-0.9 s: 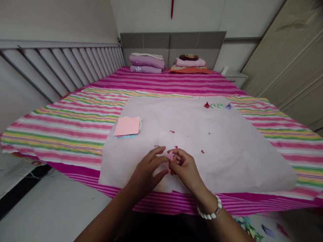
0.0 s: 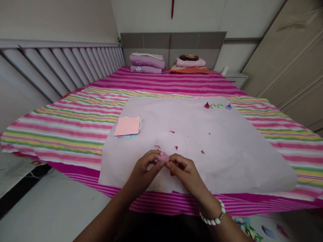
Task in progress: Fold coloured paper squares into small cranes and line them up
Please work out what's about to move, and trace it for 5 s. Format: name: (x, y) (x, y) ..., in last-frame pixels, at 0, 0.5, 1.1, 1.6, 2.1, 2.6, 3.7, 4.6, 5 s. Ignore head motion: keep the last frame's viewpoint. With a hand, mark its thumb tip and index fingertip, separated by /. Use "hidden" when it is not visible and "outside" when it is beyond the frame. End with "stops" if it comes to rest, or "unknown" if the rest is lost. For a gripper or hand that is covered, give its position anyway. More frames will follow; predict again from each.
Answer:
small pink paper crane: (163, 157) (162, 156) (165, 159) (166, 161) (166, 165) (166, 163) (167, 164) (168, 163) (167, 158)
left hand: (164, 161)/(167, 161) (165, 158)/(165, 158) (163, 156)/(164, 160) (163, 156)/(166, 158) (165, 159)/(163, 150) (164, 156)/(162, 149) (168, 165)/(166, 166) (168, 163)/(165, 166) (167, 161)/(164, 161)
right hand: (166, 162)/(165, 164) (163, 164)/(164, 172) (163, 165)/(168, 173) (164, 164)/(171, 173) (161, 167)/(166, 175) (161, 165)/(164, 174) (167, 165)/(170, 164) (170, 164)/(168, 162) (166, 163)/(169, 154)

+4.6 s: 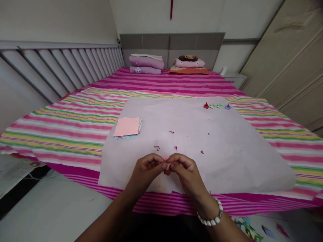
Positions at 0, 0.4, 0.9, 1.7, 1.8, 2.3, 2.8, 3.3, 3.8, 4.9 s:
small pink paper crane: (167, 163) (167, 159) (166, 160) (165, 159) (165, 159) (165, 159) (166, 162) (165, 164) (167, 157) (168, 147)
left hand: (168, 163)/(165, 166) (166, 162)/(163, 162) (165, 160)/(159, 152) (165, 163)/(167, 156) (165, 163)/(168, 157) (165, 161)/(169, 161) (167, 163)/(163, 167) (164, 160)/(161, 167) (163, 158)/(164, 159) (168, 145)/(170, 146)
right hand: (170, 164)/(168, 162) (166, 163)/(168, 154) (166, 162)/(168, 162) (168, 161)/(173, 158) (168, 161)/(173, 157) (168, 161)/(166, 156) (168, 161)/(170, 164) (167, 160)/(169, 163) (171, 153)/(172, 154) (170, 145)/(169, 147)

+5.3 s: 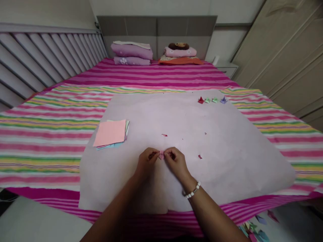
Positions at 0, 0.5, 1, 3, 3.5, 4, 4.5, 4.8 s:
small pink paper crane: (161, 155) (162, 155) (162, 155) (196, 100) stops
right hand: (165, 153)/(164, 156) (168, 156)/(165, 156) (168, 157)/(166, 157) (195, 100)/(197, 99) (193, 99)/(195, 97) (164, 128)/(162, 124) (149, 155)/(145, 151) (149, 156)/(145, 153)

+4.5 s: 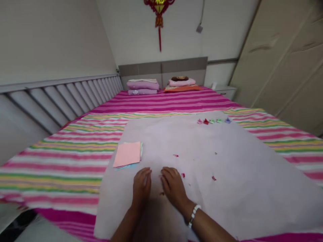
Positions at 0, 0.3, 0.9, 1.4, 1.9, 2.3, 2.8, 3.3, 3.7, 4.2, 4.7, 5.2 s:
salmon pink paper square: (128, 154) (128, 154) (128, 152) (116, 153) (146, 171) (159, 191) (168, 186) (165, 191) (162, 185) (154, 184) (156, 187) (154, 208)
left hand: (149, 175)/(151, 171) (138, 163)/(135, 154) (135, 160)/(133, 156) (108, 154)/(114, 151) (131, 169)/(138, 164) (154, 182)/(161, 182) (167, 203)/(150, 171) (157, 192)/(152, 175) (160, 188)/(164, 187) (156, 187)/(158, 181) (158, 191)/(161, 181) (162, 206)/(164, 204)
right hand: (163, 176)/(159, 172) (163, 177)/(159, 174) (163, 177)/(159, 174) (162, 178)/(159, 174) (166, 183)/(166, 171) (161, 203)/(160, 179) (175, 186)/(174, 194) (180, 186)/(181, 188) (172, 194)/(169, 189) (179, 200)/(178, 184) (179, 204)/(170, 194) (175, 203)/(170, 194)

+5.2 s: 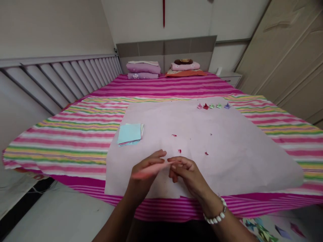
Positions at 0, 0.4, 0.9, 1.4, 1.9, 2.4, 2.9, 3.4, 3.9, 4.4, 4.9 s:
salmon pink paper square: (154, 169) (166, 177) (166, 180) (165, 183) (167, 177) (164, 166) (164, 163) (162, 161) (164, 159) (167, 162) (166, 168)
left hand: (161, 166)/(162, 165) (151, 156)/(156, 152) (166, 168)/(169, 168) (161, 170)/(166, 166) (167, 168)/(165, 159) (160, 158)/(160, 159) (157, 157)/(158, 160) (156, 157)/(155, 160) (159, 160)/(158, 165) (164, 168)/(161, 164) (160, 163)/(161, 161)
right hand: (171, 165)/(168, 160) (178, 163)/(174, 157) (182, 160)/(175, 147) (179, 163)/(177, 164) (173, 161)/(173, 149) (166, 176)/(165, 168) (171, 174)/(169, 150) (168, 173)/(169, 155) (170, 169)/(172, 162) (170, 169)/(173, 151) (172, 160)/(168, 167)

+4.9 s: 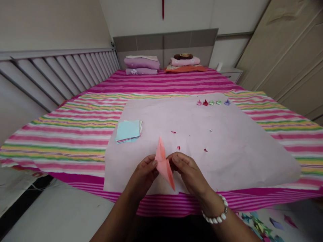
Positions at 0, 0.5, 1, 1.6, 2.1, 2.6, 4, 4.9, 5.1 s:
salmon pink paper square: (165, 165) (167, 168) (168, 170) (170, 172) (168, 170) (166, 164) (167, 162) (166, 157) (168, 159)
left hand: (158, 160)/(159, 158) (160, 163)/(161, 160) (162, 165)/(161, 162) (162, 168)/(164, 165) (161, 167)/(162, 163) (160, 163)/(157, 161) (161, 162)/(166, 156) (162, 161)/(157, 147) (162, 163)/(160, 157)
right hand: (171, 158)/(167, 165) (169, 157)/(171, 164) (173, 152)/(170, 162) (173, 151)/(173, 162) (171, 155)/(172, 162) (167, 166)/(166, 163) (171, 159)/(168, 159) (166, 163)/(168, 164) (165, 164)/(167, 165)

